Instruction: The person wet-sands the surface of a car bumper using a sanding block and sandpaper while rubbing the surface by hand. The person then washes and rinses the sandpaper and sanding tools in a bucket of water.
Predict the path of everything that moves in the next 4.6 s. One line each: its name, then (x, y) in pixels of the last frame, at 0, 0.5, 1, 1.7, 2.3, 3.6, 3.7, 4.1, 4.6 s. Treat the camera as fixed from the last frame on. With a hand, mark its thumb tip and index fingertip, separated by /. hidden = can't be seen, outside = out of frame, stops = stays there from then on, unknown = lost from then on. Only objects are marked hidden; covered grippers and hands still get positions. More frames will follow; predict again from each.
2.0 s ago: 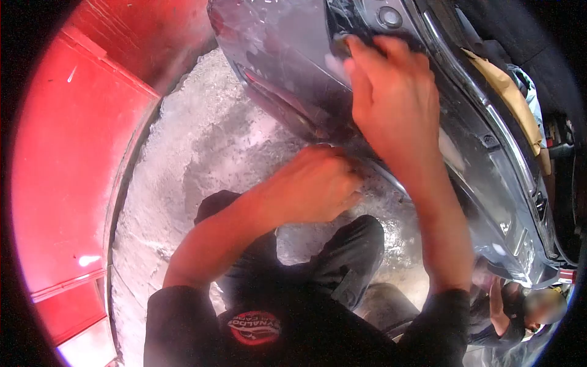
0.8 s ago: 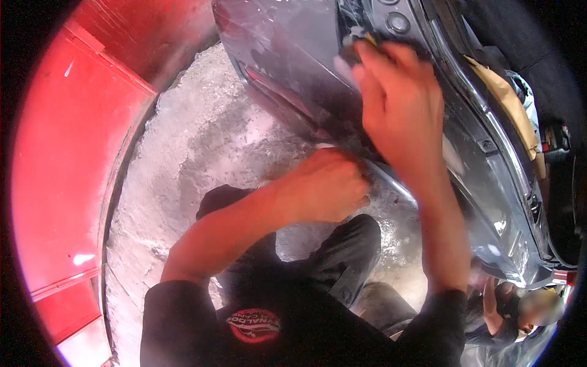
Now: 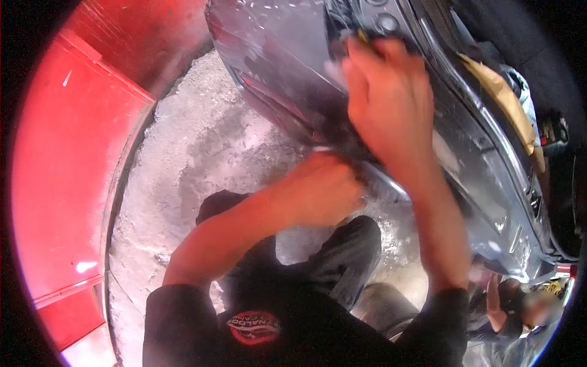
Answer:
black sandpaper with yellow backing: (350, 44) (348, 45) (355, 36) (445, 114) (463, 134) (357, 58) (354, 49) (355, 61) (354, 61)
left hand: (355, 203)/(345, 189) (350, 205)/(342, 190) (357, 199)/(356, 182) (324, 91)/(350, 36) (396, 194)/(426, 140) (341, 190)/(346, 176) (342, 186)/(347, 173) stops
right hand: (351, 67)/(353, 58) (351, 70)/(348, 46) (358, 56)/(360, 44) (439, 134)/(450, 107) (461, 156)/(469, 131) (365, 95)/(363, 68) (358, 77)/(359, 57) (354, 84)/(353, 61) (353, 77)/(351, 54)

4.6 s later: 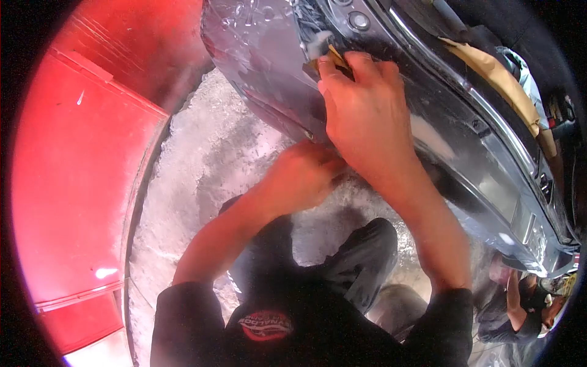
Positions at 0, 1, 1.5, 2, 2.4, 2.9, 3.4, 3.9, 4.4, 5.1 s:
black sandpaper with yellow backing: (327, 61) (375, 96) (329, 39) (331, 153) (309, 159) (391, 128) (351, 96) (340, 95) (322, 67) (345, 89)
reddish-pink sanding block: hidden hidden hidden hidden (341, 203) (481, 163) (476, 161) (475, 159) (478, 159) (473, 161)
left hand: (335, 181)/(343, 166) (272, 52)/(304, 21) (299, 112)/(301, 100) (311, 158)/(330, 143) (315, 161)/(321, 150) (360, 135)/(396, 112) (320, 106)/(351, 85) (308, 96)/(340, 73) (299, 80)/(331, 57) (320, 103)/(355, 83)
right hand: (328, 76)/(324, 56) (377, 121)/(376, 97) (334, 69)/(334, 56) (328, 197)/(331, 153) (338, 231)/(343, 172) (473, 181)/(497, 148) (465, 174)/(489, 144) stops

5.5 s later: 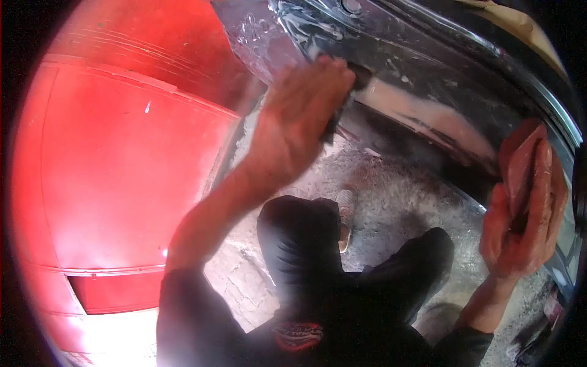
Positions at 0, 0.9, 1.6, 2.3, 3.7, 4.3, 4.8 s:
black sandpaper with yellow backing: (349, 87) (328, 72) (313, 55) (338, 69) (295, 42) (428, 134) (417, 133)
left hand: (320, 102)/(348, 73) (311, 91)/(335, 62) (298, 74)/(323, 47) (318, 82)/(346, 54) (284, 61)/(306, 27) (388, 157)/(431, 124) (382, 137)/(402, 104)
right hand: (511, 182)/(537, 138) (518, 186)/(540, 150) (517, 188)/(536, 150) (513, 186)/(531, 143) (514, 177)/(530, 132) (511, 182)/(526, 138) (510, 178)/(531, 134)

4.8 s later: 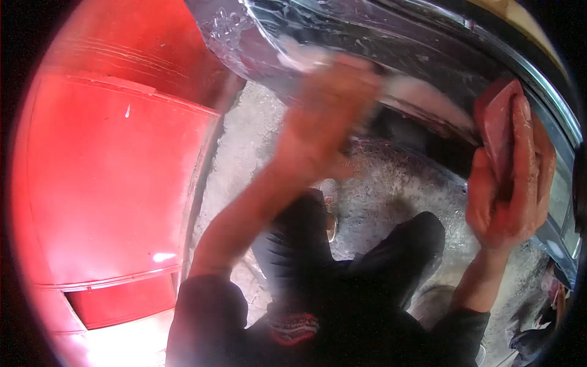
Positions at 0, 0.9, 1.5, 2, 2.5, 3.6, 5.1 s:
black sandpaper with yellow backing: (389, 109) (368, 109) (332, 75) (283, 30) (325, 72) (458, 123) hidden
reddish-pink sanding block: (497, 124) (499, 128) (503, 133) (503, 137) (507, 139) (537, 155) (519, 128)
left hand: (355, 117)/(373, 81) (352, 114)/(375, 76) (312, 90)/(337, 61) (265, 50)/(284, 16) (308, 90)/(331, 59) (425, 181)/(450, 153) (381, 147)/(403, 127)
right hand: (491, 148)/(508, 99) (495, 152)/(512, 103) (496, 154)/(515, 107) (499, 156)/(514, 108) (500, 156)/(520, 105) (509, 157)/(563, 122) (519, 134)/(550, 101)

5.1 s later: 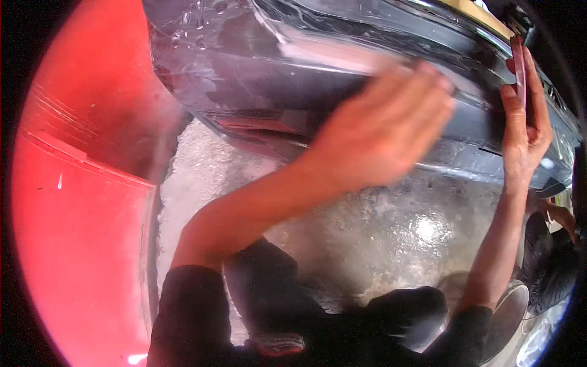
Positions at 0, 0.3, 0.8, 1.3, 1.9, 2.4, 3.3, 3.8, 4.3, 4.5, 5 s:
black sandpaper with yellow backing: hidden (407, 89) (378, 64) (381, 81) (329, 57) (347, 179) (442, 237) (486, 302) (491, 302) (496, 295) (512, 265)
reddish-pink sanding block: (519, 73) (516, 73) (507, 70) (513, 90) (519, 98) (482, 184) (475, 300) (467, 327) (467, 327) (467, 327) hidden
left hand: (415, 134)/(441, 101) (365, 131)/(412, 78) (330, 75)/(391, 46) (328, 95)/(378, 59) (288, 81)/(334, 42) (312, 176)/(384, 135) (434, 237)/(447, 231) (478, 296)/(495, 287) (517, 158)/(537, 147) (477, 123)/(493, 100) (336, 68)/(324, 23)
right hand: (512, 83)/(523, 53) (507, 84)/(520, 54) (499, 86)/(512, 54) (506, 100)/(518, 65) (516, 109)/(530, 78) (485, 214)/(510, 175) (497, 318)/(501, 313) (481, 301)/(512, 272) (481, 305)/(480, 302) (466, 303)/(467, 293) (486, 299)/(484, 294)

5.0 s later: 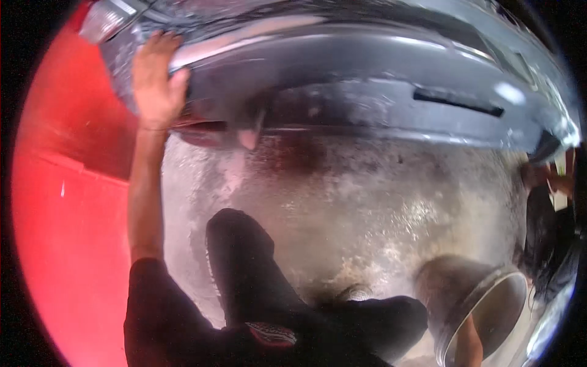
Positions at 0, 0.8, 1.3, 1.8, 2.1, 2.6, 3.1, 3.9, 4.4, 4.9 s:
black sandpaper with yellow backing: (489, 242) outside (245, 82) (297, 79) (340, 71) (428, 66) (502, 98) (557, 130) (558, 133) (551, 153)
left hand: (185, 65)/(178, 37) (264, 103)/(258, 46) (186, 146)/(184, 128) (181, 148)/(179, 134) (178, 148)/(181, 134) (195, 104)/(194, 75) (246, 88)/(241, 46) (243, 90)/(235, 47) (246, 89)/(239, 47) (255, 89)/(248, 46)
right hand: (471, 288)/(470, 281) outside (277, 91)/(236, 47) (313, 84)/(288, 38) (352, 90)/(336, 35) (408, 69)/(449, 29) (483, 84)/(529, 89) (557, 112)/(566, 116) (560, 118)/(565, 119) (554, 141)/(554, 137)

